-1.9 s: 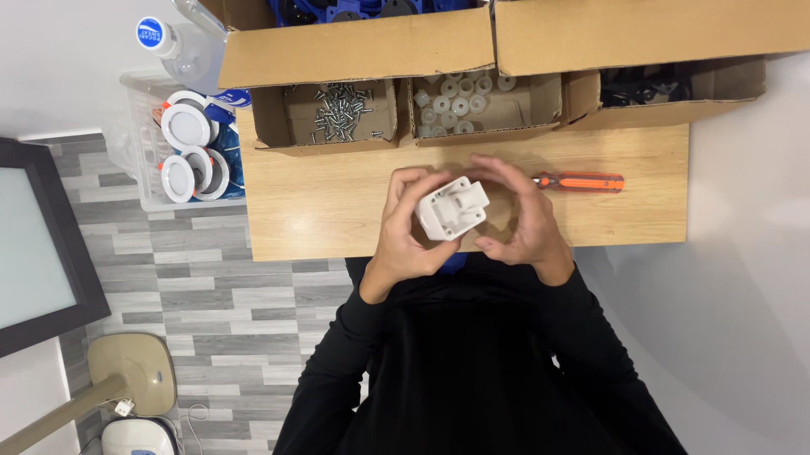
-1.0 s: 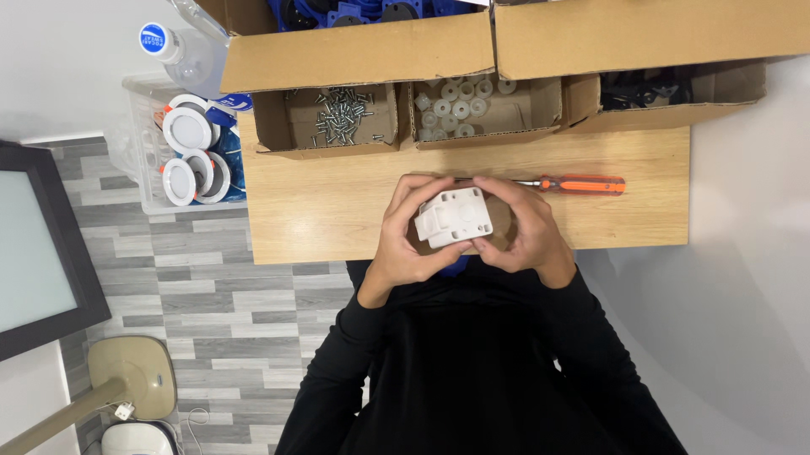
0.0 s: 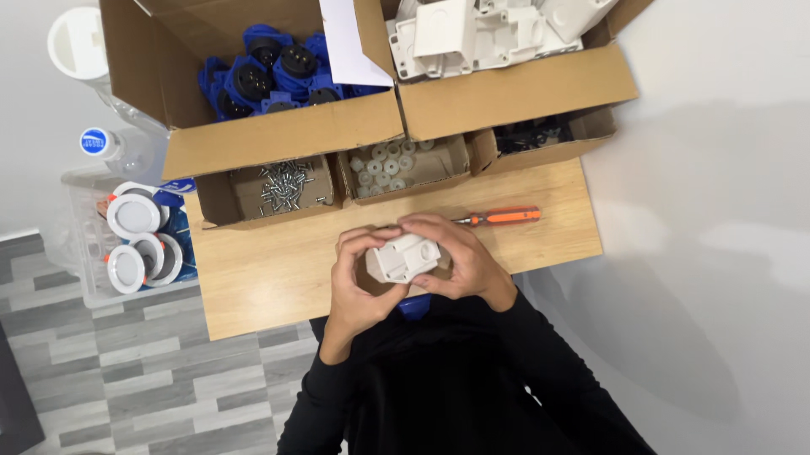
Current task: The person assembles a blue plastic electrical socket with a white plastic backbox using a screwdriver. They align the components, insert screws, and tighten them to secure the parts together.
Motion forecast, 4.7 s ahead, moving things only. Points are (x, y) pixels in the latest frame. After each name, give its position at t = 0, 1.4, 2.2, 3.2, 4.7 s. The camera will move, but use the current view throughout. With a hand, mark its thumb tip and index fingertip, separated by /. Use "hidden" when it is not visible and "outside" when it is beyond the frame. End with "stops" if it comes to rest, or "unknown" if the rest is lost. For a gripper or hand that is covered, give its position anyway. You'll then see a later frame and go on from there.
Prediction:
white plastic backbox: (404, 258) (574, 12) hidden hidden hidden
white backbox with blue socket attached: hidden hidden hidden (240, 168) (96, 296)
left hand: (415, 275)/(387, 243) (401, 278)/(393, 257) (119, 246)/(106, 243) (252, 182)/(232, 178) (129, 293)/(49, 310)
right hand: (408, 280)/(402, 224) outside (386, 284)/(380, 282) (391, 267)/(393, 266) (377, 276)/(379, 268)

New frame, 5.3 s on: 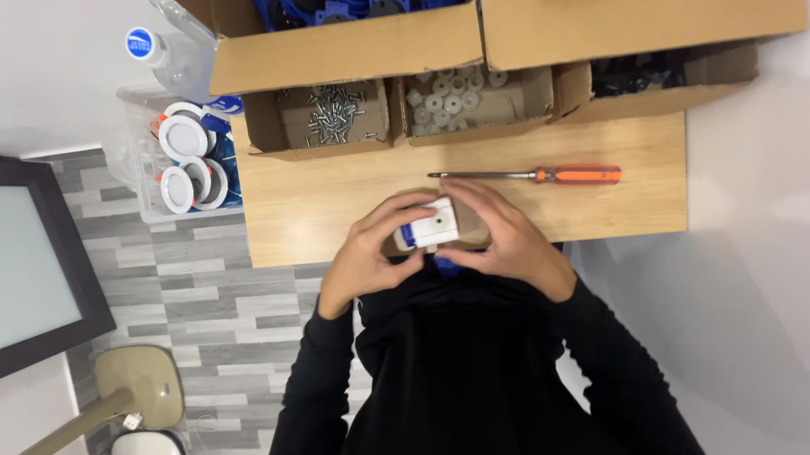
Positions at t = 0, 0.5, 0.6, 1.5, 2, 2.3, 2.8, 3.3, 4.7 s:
white backbox with blue socket attached: (428, 224) (441, 220) (441, 221) (451, 220) (450, 226) (453, 222) (448, 231) (446, 225) (449, 219)
left hand: (426, 252)/(436, 212) (454, 231)/(465, 210) (455, 228)/(465, 211) (458, 229)/(471, 225) (481, 235)/(475, 215) (459, 228)/(470, 226) (468, 238)/(473, 222) (466, 226)/(468, 214) (464, 228)/(464, 225)

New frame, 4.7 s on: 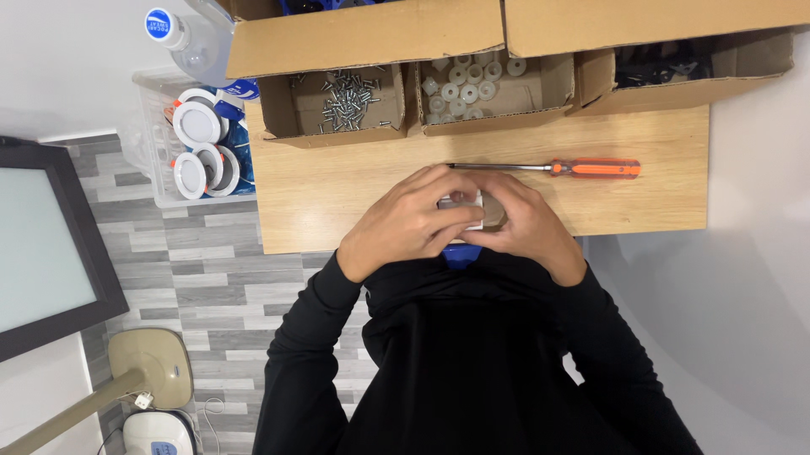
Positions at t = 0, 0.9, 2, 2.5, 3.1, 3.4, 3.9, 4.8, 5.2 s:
white backbox with blue socket attached: (462, 210) (465, 218) (461, 212) (442, 215) (414, 203) (432, 184) stops
orange-handled screwdriver: (547, 167) (547, 167) (547, 167) (550, 168) (577, 180) (600, 197) (579, 199) (571, 207) (568, 212)
left hand: (477, 220)/(478, 216) (480, 211)/(483, 203) (494, 193)/(500, 180) (423, 236)/(448, 229) (431, 227)/(427, 198) (457, 209)/(441, 176) (463, 205)/(446, 172) stops
right hand: (451, 230)/(462, 183) (452, 232)/(466, 184) (461, 239)/(469, 180) (573, 186)/(593, 151) (618, 191)/(640, 175) (671, 202)/(674, 190) (646, 200)/(649, 191) (619, 225)/(632, 206) (629, 197)/(619, 183)

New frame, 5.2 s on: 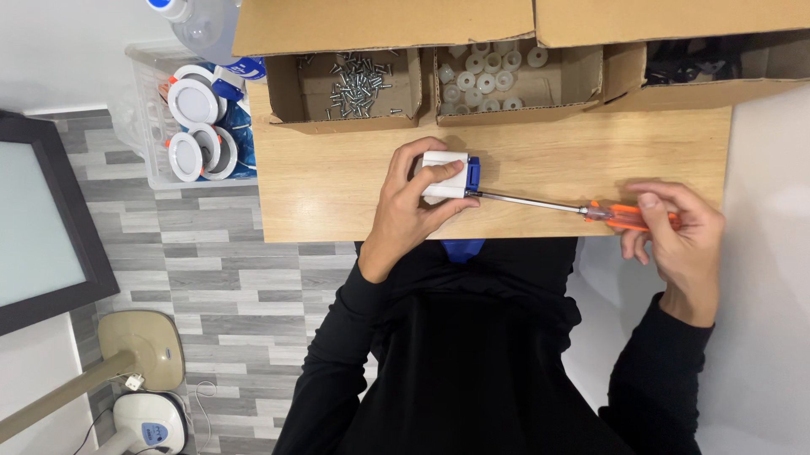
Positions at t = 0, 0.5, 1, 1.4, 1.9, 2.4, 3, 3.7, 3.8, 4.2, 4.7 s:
right hand: (646, 197)/(636, 182) (650, 226)/(654, 203) (630, 215)/(633, 204) (657, 200)/(629, 201) (644, 221)/(654, 209) (638, 208)/(636, 201) (646, 196)/(628, 201) (646, 196)/(632, 196) (639, 205)/(638, 196) (646, 224)/(642, 195) (628, 225)/(648, 215)

